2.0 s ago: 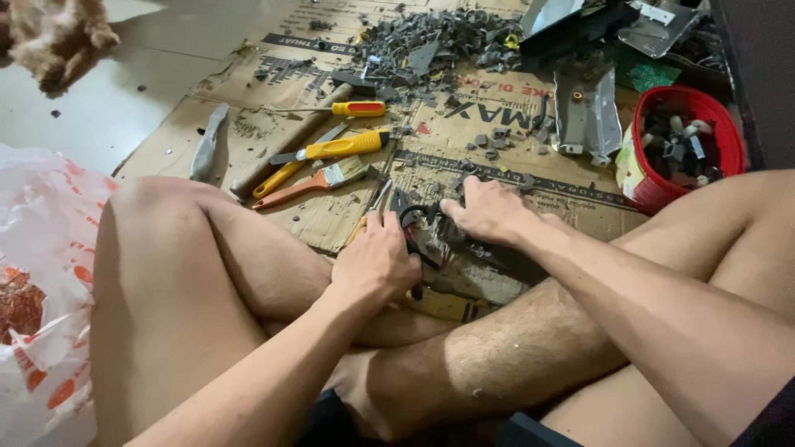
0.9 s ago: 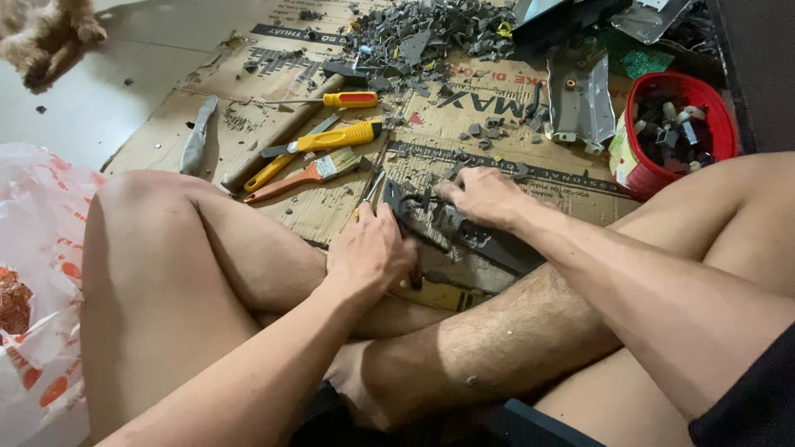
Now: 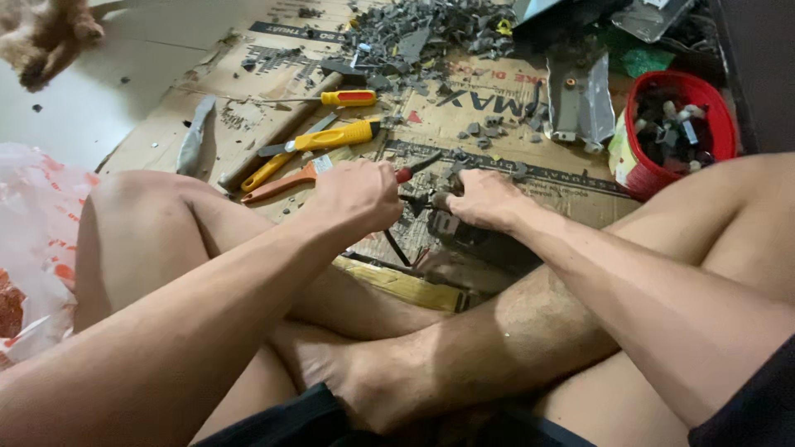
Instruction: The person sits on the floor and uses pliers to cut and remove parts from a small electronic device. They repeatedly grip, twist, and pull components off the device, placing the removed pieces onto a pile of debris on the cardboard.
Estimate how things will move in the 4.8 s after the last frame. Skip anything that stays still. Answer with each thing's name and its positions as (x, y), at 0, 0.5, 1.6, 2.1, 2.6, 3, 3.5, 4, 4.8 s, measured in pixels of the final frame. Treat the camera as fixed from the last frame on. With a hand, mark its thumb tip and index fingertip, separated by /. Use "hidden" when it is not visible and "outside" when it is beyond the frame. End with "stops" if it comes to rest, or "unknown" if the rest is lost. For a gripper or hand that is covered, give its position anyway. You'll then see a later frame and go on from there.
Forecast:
red and black pliers: (405, 175) (406, 211) (440, 190) (448, 222) (449, 206) (384, 196) (395, 220) (373, 191) (375, 198)
gray rectangular electronic device: (487, 237) (491, 243) (481, 231) (502, 229) (512, 217) (521, 209) (503, 224) (492, 226) (496, 219)
short black cable: (394, 242) (394, 242) (394, 242) (394, 242) (394, 242) (394, 242) (394, 242) (420, 207) (399, 215)
left hand: (392, 202)/(377, 200) (403, 230)/(390, 235) (449, 242)/(438, 244) (457, 219)/(453, 228) (462, 221)/(462, 226) (386, 193)/(393, 195) (378, 194)/(372, 184) (423, 219)/(416, 206) (388, 210)/(366, 203)
right hand: (448, 200)/(459, 202) (441, 223)/(456, 198) (467, 204)/(474, 190) (458, 201)/(472, 180) (470, 155)/(469, 171) (655, 89)/(621, 104) (453, 213)/(466, 194) (446, 203)/(456, 199) (454, 221)/(472, 191)

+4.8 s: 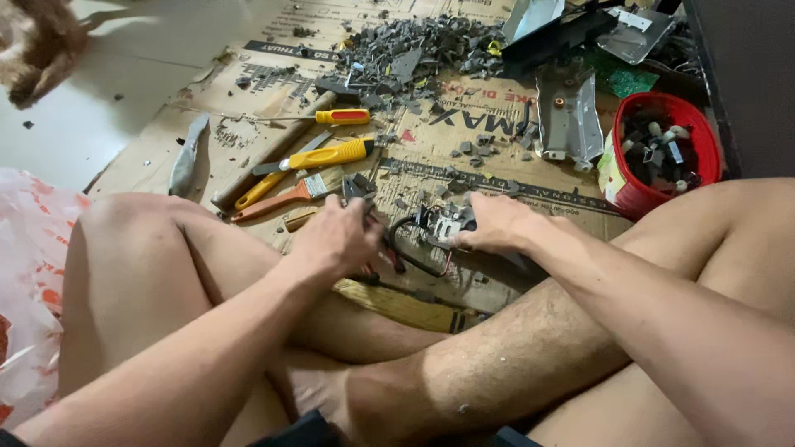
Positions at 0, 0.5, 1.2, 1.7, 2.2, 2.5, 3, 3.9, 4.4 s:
red and black pliers: (370, 221) (363, 202) (377, 227) (382, 231) (389, 224) (384, 219) (401, 242) (392, 216) (398, 215)
gray rectangular electronic device: (491, 242) (493, 248) (505, 234) (510, 236) (506, 219) (504, 214) (504, 201) (499, 227) (500, 225)
short black cable: (394, 240) (394, 264) (412, 266) (412, 266) (457, 232) (457, 222) (443, 152) (446, 174) (448, 160)
left hand: (383, 233)/(362, 226) (374, 240)/(343, 217) (362, 229)/(359, 214) (357, 224)/(372, 213) (394, 244)/(371, 248) (406, 237)/(384, 257) (418, 195)/(424, 225) (377, 228)/(367, 240) (392, 247)/(380, 255)
right hand: (449, 243)/(467, 212) (440, 271)/(460, 223) (464, 259)/(454, 208) (464, 271)/(451, 218) (469, 248)/(460, 203) (463, 245)/(459, 199) (460, 219)/(471, 145) (457, 241)/(444, 209) (463, 239)/(467, 200)

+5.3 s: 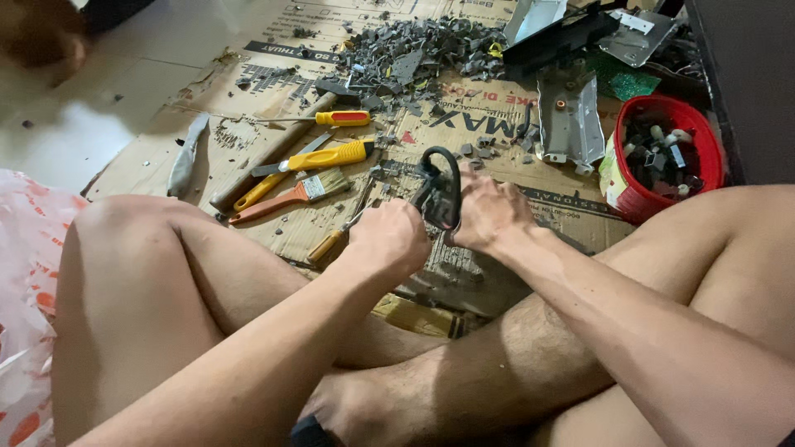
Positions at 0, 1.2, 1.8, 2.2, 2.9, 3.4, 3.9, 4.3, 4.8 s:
red and black pliers: (417, 204) (399, 256) (400, 264) (380, 257) (402, 201) (403, 213) (391, 220) (395, 221) (399, 224)
gray rectangular electronic device: (488, 232) (488, 235) (488, 233) (493, 229) (506, 224) (498, 221) (500, 219) (503, 222) (500, 235)
short black cable: (447, 158) (377, 220) (365, 231) (359, 161) stops
left hand: (417, 236)/(407, 241) (405, 216)/(425, 225) (400, 224)/(419, 231) (401, 245)/(392, 266) (394, 223)/(395, 209) (384, 233)/(381, 233) (398, 226)/(384, 240) (379, 245)/(377, 241) (376, 253)/(385, 227)
right hand: (441, 225)/(450, 189) (421, 261)/(442, 195) (450, 240)/(440, 198) (432, 248)/(433, 189) (470, 220)/(455, 183) (452, 234)/(462, 192) (451, 232)/(466, 187) (459, 233)/(462, 188) (466, 249)/(458, 204)

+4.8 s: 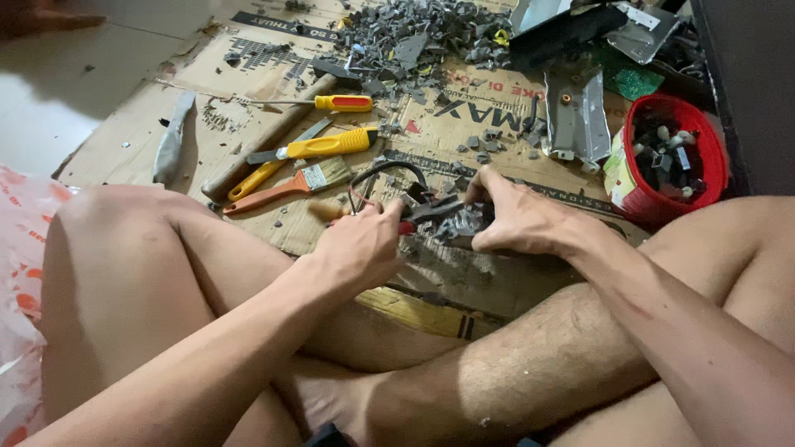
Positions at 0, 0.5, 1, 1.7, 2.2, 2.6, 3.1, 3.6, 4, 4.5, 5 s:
red and black pliers: (409, 221) (409, 224) (411, 214) (408, 217) (341, 193) (360, 217) (397, 226) (383, 213) (334, 183) (338, 183) (342, 184)
gray rectangular electronic device: (509, 233) (514, 233) (510, 229) (510, 215) (503, 234) (509, 232) stops
short black cable: (385, 166) (385, 166) (385, 166) hidden hidden hidden hidden hidden (361, 194) (447, 107) hidden
left hand: (385, 251)/(393, 224) (389, 241)/(386, 239) (418, 237)/(400, 247) (421, 187)/(427, 206) (363, 182)/(358, 193) (384, 221)/(383, 218) (395, 233)/(390, 213) (381, 206)/(382, 197) (331, 184)/(333, 180) (326, 170)/(334, 172) (330, 171)/(337, 176)
right hand: (481, 251)/(470, 202) (477, 245)/(469, 201) (475, 236)/(474, 199) (465, 234)/(480, 189) (453, 228)/(458, 208) (443, 246)/(444, 216) (432, 230)/(440, 207) (429, 242)/(433, 233) (406, 245)/(424, 230) (475, 176)/(487, 193) (599, 26)/(584, 45)

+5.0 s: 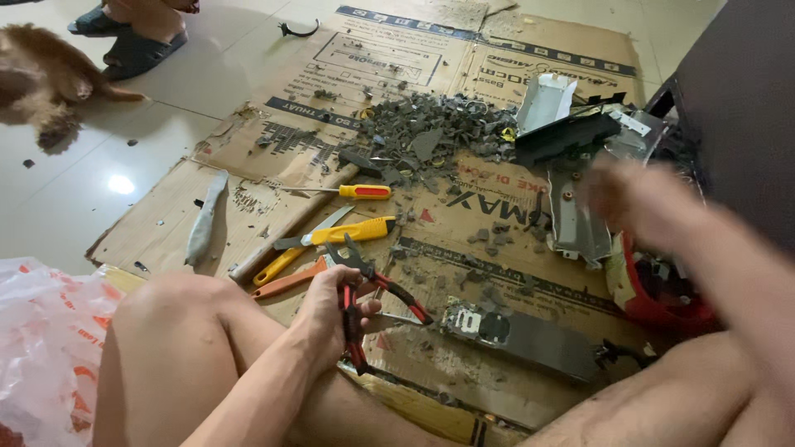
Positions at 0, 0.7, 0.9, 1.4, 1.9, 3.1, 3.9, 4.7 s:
red and black pliers: (365, 283) (369, 252) (350, 254) stops
gray rectangular electronic device: (522, 339) (516, 334) (518, 331) (510, 338) (508, 336) (507, 337) (509, 336) (522, 313)
small amber-handled screwdriver: (388, 317) (388, 317) (388, 317) (365, 311) (362, 311) (365, 312) (364, 316) (359, 307)
left hand: (356, 274)/(362, 278) (340, 257)/(361, 252) (357, 266)/(365, 265) (412, 335)/(401, 328) (410, 336)/(405, 334) (407, 326)/(400, 310) (407, 333)/(400, 326) (402, 330)/(399, 338)
right hand: (600, 163)/(587, 172) (461, 341)/(466, 297) (460, 334)/(463, 300) (459, 333)/(462, 325) (468, 319)/(472, 325) (451, 333)/(455, 322) (447, 338)/(450, 317) (460, 299)/(467, 303)

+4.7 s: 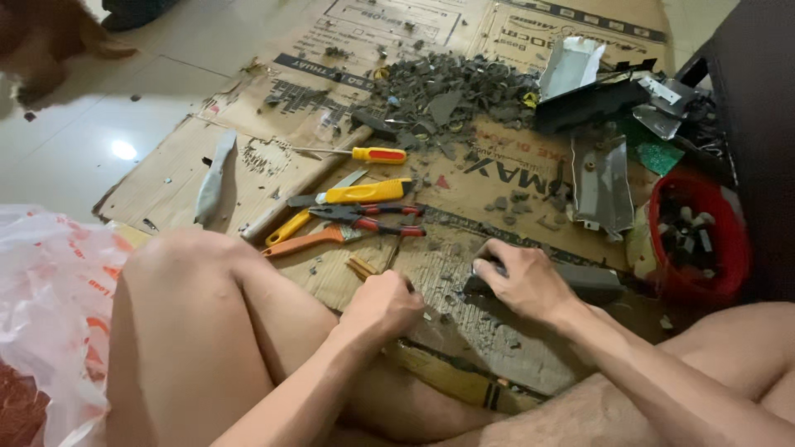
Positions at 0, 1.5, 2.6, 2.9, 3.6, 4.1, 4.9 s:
gray rectangular electronic device: (544, 281) (531, 299) (543, 300) (533, 293) (546, 296) (511, 316) (518, 317)
small amber-handled screwdriver: (371, 274) (399, 283) hidden hidden hidden hidden hidden
left hand: (415, 298)/(411, 306) (383, 268)/(384, 264) (484, 271)/(465, 290) (474, 304)/(467, 314) (468, 279)/(457, 287) (432, 307)/(433, 316) (444, 316)/(449, 326)
right hand: (477, 267)/(483, 272) (479, 297)/(507, 287) (476, 280)/(488, 268) (483, 279)/(496, 269) (479, 296)/(493, 281) (474, 338)/(487, 292) (465, 338)/(488, 284)

